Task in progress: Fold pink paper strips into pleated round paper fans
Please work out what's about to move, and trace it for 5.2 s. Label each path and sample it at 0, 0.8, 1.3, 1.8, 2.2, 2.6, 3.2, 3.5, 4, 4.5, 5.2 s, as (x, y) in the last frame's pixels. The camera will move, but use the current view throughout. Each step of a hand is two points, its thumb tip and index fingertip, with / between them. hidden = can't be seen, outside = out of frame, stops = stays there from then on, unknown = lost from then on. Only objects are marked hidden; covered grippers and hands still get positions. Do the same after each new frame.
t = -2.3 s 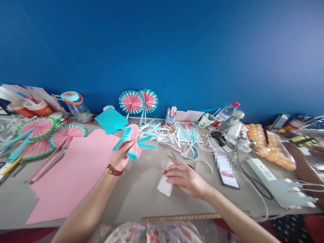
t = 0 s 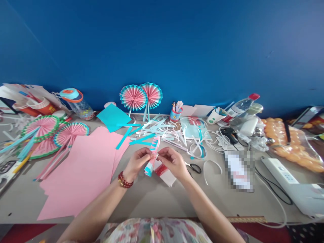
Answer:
pleated pink paper with teal edges: (153, 157) (155, 158) (158, 164) (167, 174) (169, 180) (161, 165) (153, 156) (154, 155) (155, 156) (165, 175) (151, 154)
white card wound with red thread: (165, 171) (157, 182) (155, 179) stops
left hand: (154, 154)/(152, 156) (155, 154)/(154, 155) (157, 156)/(157, 156) (162, 171)/(162, 176) (162, 175)/(165, 178) (156, 164)/(157, 168) (148, 155)/(149, 159) (151, 154)/(150, 159) (154, 155)/(152, 158) (159, 172)/(159, 177) (149, 154)/(149, 157)
right hand: (160, 157)/(160, 155) (172, 158)/(158, 160) (160, 153)/(152, 157) (159, 152)/(155, 149) (159, 158)/(154, 155) unknown

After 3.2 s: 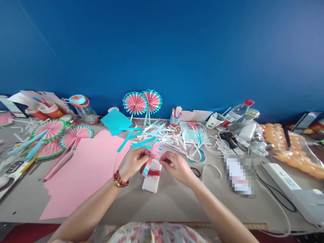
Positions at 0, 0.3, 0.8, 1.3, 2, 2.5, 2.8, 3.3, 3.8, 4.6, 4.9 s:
pleated pink paper with teal edges: (152, 157) (154, 156) (155, 157) (163, 176) (151, 156) (151, 157) (154, 159) (156, 160) (157, 161) stops
left hand: (148, 157)/(149, 160) (151, 156)/(150, 161) (154, 157)/(152, 160) (158, 173)/(158, 177) (149, 156)/(149, 159) (151, 155)/(150, 157) (154, 158)/(153, 162) (156, 159)/(154, 162) (157, 159)/(155, 162) (157, 160)/(156, 163) (157, 161)/(158, 165)
right hand: (162, 161)/(162, 164) (161, 162)/(162, 165) (161, 162)/(161, 163) (163, 159)/(165, 159) (190, 176)/(184, 173) (168, 164)/(165, 164) (161, 164)/(157, 164) (161, 164)/(155, 161) (160, 163)/(161, 164) (158, 161)/(160, 158) (158, 162)/(162, 163)

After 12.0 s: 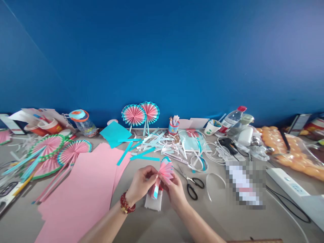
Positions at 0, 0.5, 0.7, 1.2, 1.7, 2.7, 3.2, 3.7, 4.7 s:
pleated pink paper with teal edges: (161, 175) (161, 176) (160, 177) (161, 176) (161, 176) (156, 177) (160, 207) (158, 200) (144, 202)
white card wound with red thread: (154, 195) (154, 195) (154, 195) (154, 195) (154, 195) (154, 195) (154, 195) (154, 195) (161, 179)
left hand: (159, 174)/(158, 179) (160, 174)/(158, 177) (157, 172)/(157, 177) (158, 172)/(158, 173) (158, 174)/(157, 179) (155, 173)/(155, 176) (157, 200)/(156, 203) (151, 194)/(153, 200) (139, 192)/(139, 198)
right hand: (161, 175)/(162, 173) (161, 175)/(162, 175) (160, 175)/(161, 177) (162, 174)/(163, 177) (161, 176)/(163, 178) (161, 180)/(161, 182) (163, 193)/(161, 192) (159, 177)/(158, 179) (164, 174)/(161, 176)

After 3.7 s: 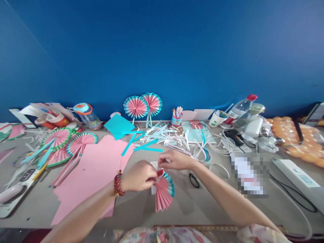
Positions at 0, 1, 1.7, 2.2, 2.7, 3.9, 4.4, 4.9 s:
pleated pink paper with teal edges: (160, 187) (146, 188) (149, 166) (155, 157) (156, 154) (155, 154) (151, 160) (154, 172)
white card wound with red thread: (156, 175) (163, 168) (162, 170) (158, 174) stops
left hand: (154, 181)/(155, 187) (142, 179)/(142, 185) (143, 162)/(142, 166) (149, 157)/(148, 161) (148, 154)/(150, 157) (147, 154)/(149, 157) (150, 156)/(149, 158) (155, 170)/(154, 170)
right hand: (161, 166)/(160, 168) (166, 163)/(163, 165) (172, 169)/(169, 172) (164, 176)/(160, 178) (163, 189)/(162, 194) (167, 188)/(159, 185) (171, 179)/(164, 179) (170, 171)/(164, 174)

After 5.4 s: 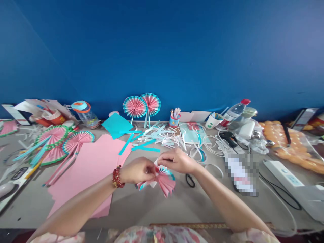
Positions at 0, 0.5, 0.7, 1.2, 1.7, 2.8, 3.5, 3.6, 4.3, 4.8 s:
pleated pink paper with teal edges: (158, 178) (155, 165) (149, 159) (141, 154) (148, 169) (157, 178) (146, 154) (146, 154) (152, 165) (155, 174)
white card wound with red thread: (154, 174) (156, 165) (156, 158) stops
left hand: (152, 176)/(153, 181) (150, 164)/(150, 169) (142, 157)/(142, 161) (143, 151)/(141, 153) (148, 170)/(149, 169) (151, 172)/(150, 179) (140, 155)/(139, 158) (141, 155)/(140, 158) (149, 166)/(148, 170) (153, 175)/(152, 178)

